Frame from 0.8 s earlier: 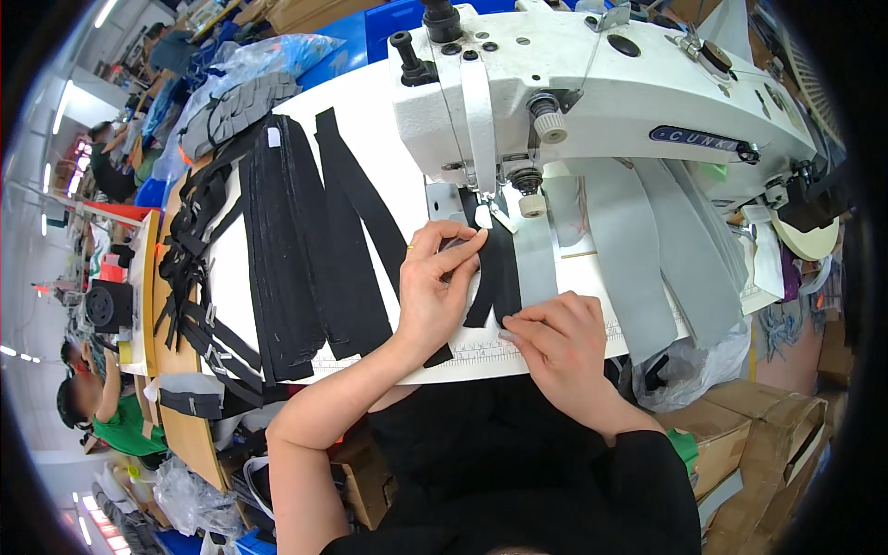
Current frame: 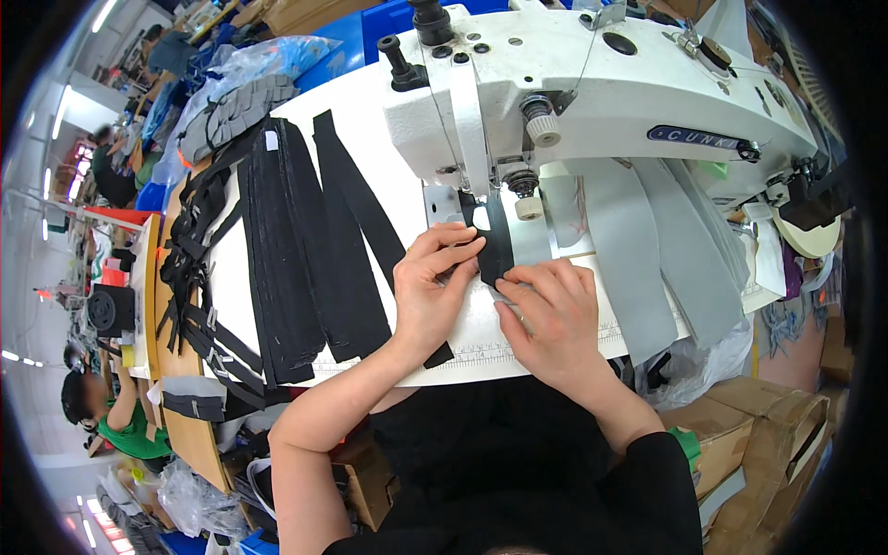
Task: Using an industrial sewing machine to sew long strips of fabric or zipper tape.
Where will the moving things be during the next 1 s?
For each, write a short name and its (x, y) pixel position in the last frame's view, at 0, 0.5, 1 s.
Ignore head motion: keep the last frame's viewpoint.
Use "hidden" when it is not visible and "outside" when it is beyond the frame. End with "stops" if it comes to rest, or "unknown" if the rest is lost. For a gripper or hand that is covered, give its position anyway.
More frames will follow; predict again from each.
black zipper tape: (494, 247) (491, 222) hidden

